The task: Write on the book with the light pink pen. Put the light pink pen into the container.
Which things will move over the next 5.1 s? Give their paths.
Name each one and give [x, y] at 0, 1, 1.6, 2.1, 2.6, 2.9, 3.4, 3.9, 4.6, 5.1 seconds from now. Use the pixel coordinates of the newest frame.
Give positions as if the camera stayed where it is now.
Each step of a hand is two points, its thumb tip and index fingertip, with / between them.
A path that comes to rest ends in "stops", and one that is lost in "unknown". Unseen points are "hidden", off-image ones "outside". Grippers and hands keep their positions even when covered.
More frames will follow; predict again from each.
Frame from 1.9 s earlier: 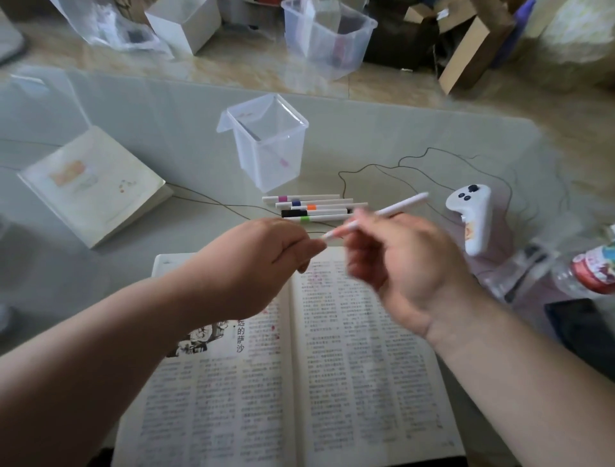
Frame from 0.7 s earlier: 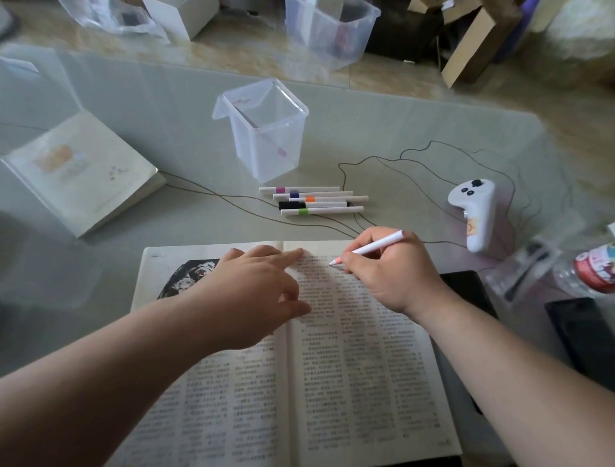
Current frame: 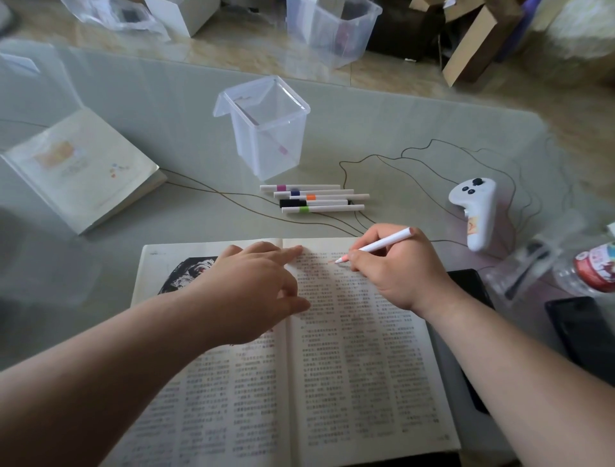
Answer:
light pink pen: [375, 246] [374, 244] [369, 254] [377, 249] [400, 216] [394, 218] [374, 223] [339, 217] [250, 115] [250, 115]
left hand: [314, 300]/[291, 310] [314, 303]/[290, 315] [314, 304]/[291, 314] [315, 306]/[292, 314] [319, 255]/[320, 250] [323, 257]/[327, 258] [327, 247]/[309, 268] [308, 239]/[289, 256] [208, 109]/[190, 159] [225, 121]/[211, 169]
right hand: [347, 253]/[355, 261] [346, 251]/[352, 257] [340, 263]/[347, 268] [356, 260]/[361, 267] [366, 228]/[369, 228] [361, 229]/[364, 233] [330, 232]/[337, 245] [352, 199]/[350, 204] [296, 86]/[302, 63] [332, 213]/[321, 210]

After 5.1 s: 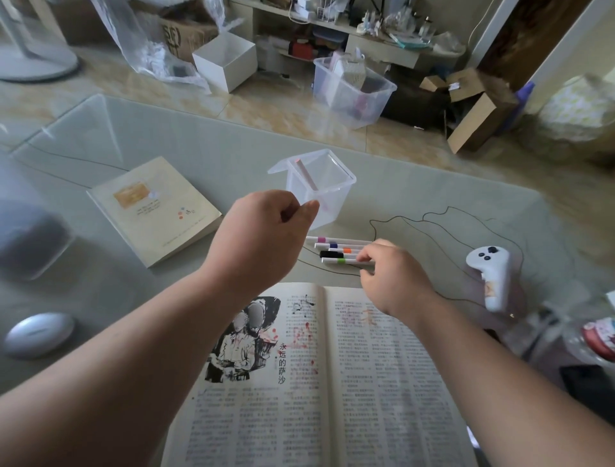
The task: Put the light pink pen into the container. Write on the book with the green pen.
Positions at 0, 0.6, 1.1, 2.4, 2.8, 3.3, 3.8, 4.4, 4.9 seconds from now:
green pen: [352, 262] [357, 277] [437, 297] [387, 326] [389, 328] [390, 326] [396, 322] stops
left hand: [311, 196]/[291, 229] [356, 282]/[354, 245] [398, 314]/[375, 335] [342, 363]/[327, 373] [341, 362]/[321, 371] [342, 364]/[325, 374] [343, 362]/[326, 372] stops
right hand: [369, 267]/[359, 264] [365, 277]/[359, 283] [444, 292]/[431, 302] [364, 330]/[366, 336] [363, 338]/[367, 343] [368, 332]/[371, 340] [371, 330]/[376, 338] [371, 336]/[377, 342] [378, 335]/[386, 343]

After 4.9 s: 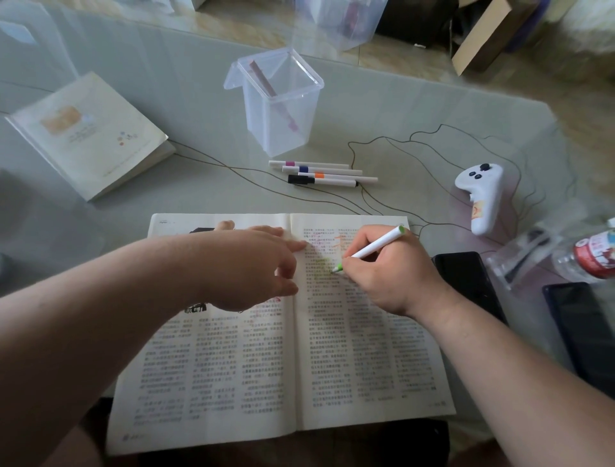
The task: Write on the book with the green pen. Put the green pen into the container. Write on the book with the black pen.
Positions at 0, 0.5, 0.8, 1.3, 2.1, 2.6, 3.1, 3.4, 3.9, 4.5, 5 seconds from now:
green pen: [370, 249] [402, 212] [396, 218] [389, 221] [380, 218] [356, 219] [314, 31] [262, 77] stops
black marker pen: [323, 181] [323, 181] [323, 181] [323, 181] [323, 181] [323, 181] [323, 181] [323, 181] [319, 191] [383, 214] [439, 208]
left hand: [302, 288]/[287, 296] [330, 244]/[318, 253] [337, 248]/[325, 260] [339, 242]/[315, 264] [335, 237]/[306, 258] [325, 230]/[295, 252] [244, 91]/[213, 138] [243, 81]/[219, 132] [260, 117]/[233, 157] [356, 231]/[332, 249] [312, 197]/[302, 223]
right hand: [346, 260]/[354, 267] [372, 218]/[372, 222] [366, 224]/[368, 233] [359, 227]/[359, 234] [342, 218]/[356, 246] [366, 201]/[360, 207] outside/[306, 5] [302, 56]/[294, 32] [333, 191]/[320, 191] [370, 215]/[374, 217] [422, 206]/[425, 217]

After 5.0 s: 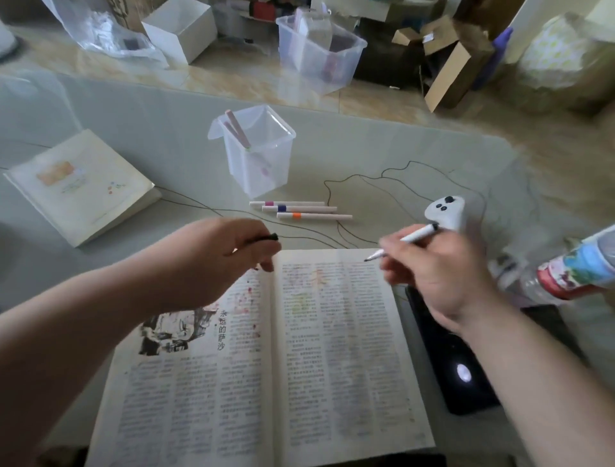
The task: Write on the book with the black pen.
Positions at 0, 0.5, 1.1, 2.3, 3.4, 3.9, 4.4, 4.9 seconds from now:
black marker pen: [402, 242] [348, 280] [345, 286] [362, 283] [356, 293] [369, 270] [368, 264] [367, 259]
left hand: [279, 239]/[273, 262] [299, 283]/[304, 280] [301, 284]/[308, 278] [301, 286]/[308, 282] [302, 288]/[307, 283] [312, 295]/[302, 294] [322, 282]/[320, 281] [319, 273]/[299, 293]
right hand: [384, 241]/[388, 251] [331, 285]/[334, 289] [333, 288]/[338, 291] [349, 288]/[354, 291] [339, 294]/[346, 299] [350, 274]/[355, 278] [346, 268]/[347, 271] [347, 262]/[346, 265]

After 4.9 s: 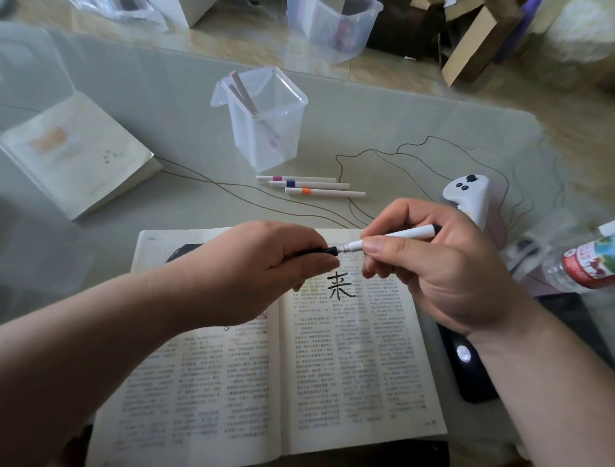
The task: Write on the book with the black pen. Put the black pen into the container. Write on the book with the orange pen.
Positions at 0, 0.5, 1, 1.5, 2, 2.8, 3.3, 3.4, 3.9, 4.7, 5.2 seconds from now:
black marker pen: [386, 240] [365, 243] [319, 150] [275, 124] stops
orange pen: [325, 193] [325, 193] [325, 193] [325, 193] [318, 188] [312, 189] [327, 197] [323, 191] [367, 327] [364, 280] [345, 294]
dark blue pen: [309, 184] [309, 184] [309, 184] [309, 184] [309, 184] [309, 184] [310, 201] [308, 207] [316, 204] stops
left hand: [336, 254]/[313, 275] [327, 248]/[312, 265] [263, 184]/[253, 157] [231, 171]/[218, 196] [239, 188]/[222, 209] [232, 196]/[213, 219] [233, 207]/[209, 229] [235, 212]/[213, 230] [317, 337]/[282, 361] [288, 385]/[249, 398] [291, 368]/[253, 384]
right hand: [368, 243]/[367, 246] [330, 240]/[348, 253] [315, 137]/[316, 133] [259, 46]/[258, 21] [341, 198]/[331, 193] [331, 196]/[321, 185] [323, 192]/[322, 202] [318, 191]/[320, 196] [357, 367]/[348, 326] [341, 289]/[344, 296] [317, 301]/[323, 306]

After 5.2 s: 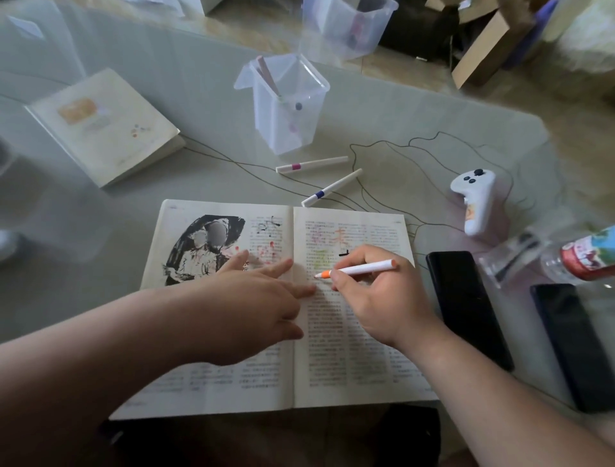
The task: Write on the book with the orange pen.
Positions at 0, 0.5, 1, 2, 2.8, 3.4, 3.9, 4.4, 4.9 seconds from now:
orange pen: [357, 270] [356, 281] [372, 267] [358, 280] [403, 232] [384, 245] [360, 226] [332, 23] [274, 84]
left hand: [306, 329]/[272, 341] [315, 324]/[307, 321] [313, 326]/[300, 325] [314, 326]/[309, 319] [326, 281]/[302, 286] [333, 271]/[320, 290] [337, 258]/[298, 282] [280, 190]/[268, 168] [278, 194]/[269, 185]
right hand: [332, 272]/[337, 277] [331, 284]/[337, 291] [349, 272]/[354, 280] [332, 285]/[339, 292] [377, 227]/[377, 243] [357, 243]/[356, 255] [326, 233]/[327, 244] [338, 25]/[341, 36] [354, 187]/[332, 178]

